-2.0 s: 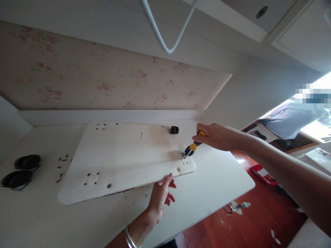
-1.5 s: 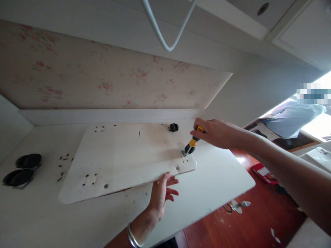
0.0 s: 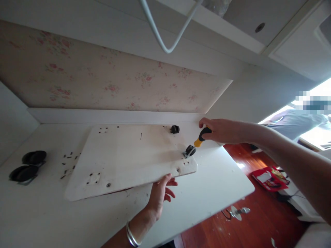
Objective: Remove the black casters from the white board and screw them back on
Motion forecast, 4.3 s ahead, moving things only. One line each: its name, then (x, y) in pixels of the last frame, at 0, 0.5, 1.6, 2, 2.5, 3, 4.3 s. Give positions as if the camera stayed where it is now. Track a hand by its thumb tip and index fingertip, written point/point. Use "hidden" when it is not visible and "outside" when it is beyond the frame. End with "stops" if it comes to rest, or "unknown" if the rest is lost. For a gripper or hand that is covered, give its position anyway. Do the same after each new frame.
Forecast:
right hand: (200, 134)/(199, 130) (196, 128)/(206, 131) (195, 129)/(203, 130) (195, 129)/(203, 130) (200, 137)/(199, 131) (200, 134)/(202, 129) (201, 135)/(203, 133)

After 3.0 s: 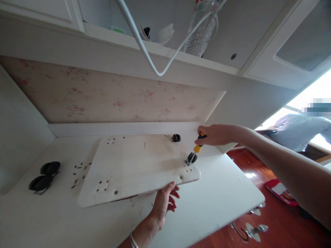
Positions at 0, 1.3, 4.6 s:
yellow and black screwdriver: (198, 147) (198, 149) (208, 184)
left hand: (173, 182)/(179, 191) (174, 182)/(178, 192) (70, 190)/(70, 190)
right hand: (197, 141)/(200, 136) (199, 142)/(201, 140) (212, 198)/(210, 199)

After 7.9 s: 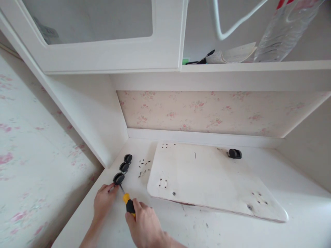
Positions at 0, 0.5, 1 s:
yellow and black screwdriver: (127, 200) (168, 217) (286, 232)
left hand: (117, 185)/(117, 187) (118, 182)/(115, 183) (134, 194)/(133, 189)
right hand: (132, 214)/(131, 210) (185, 224)/(179, 220) outside

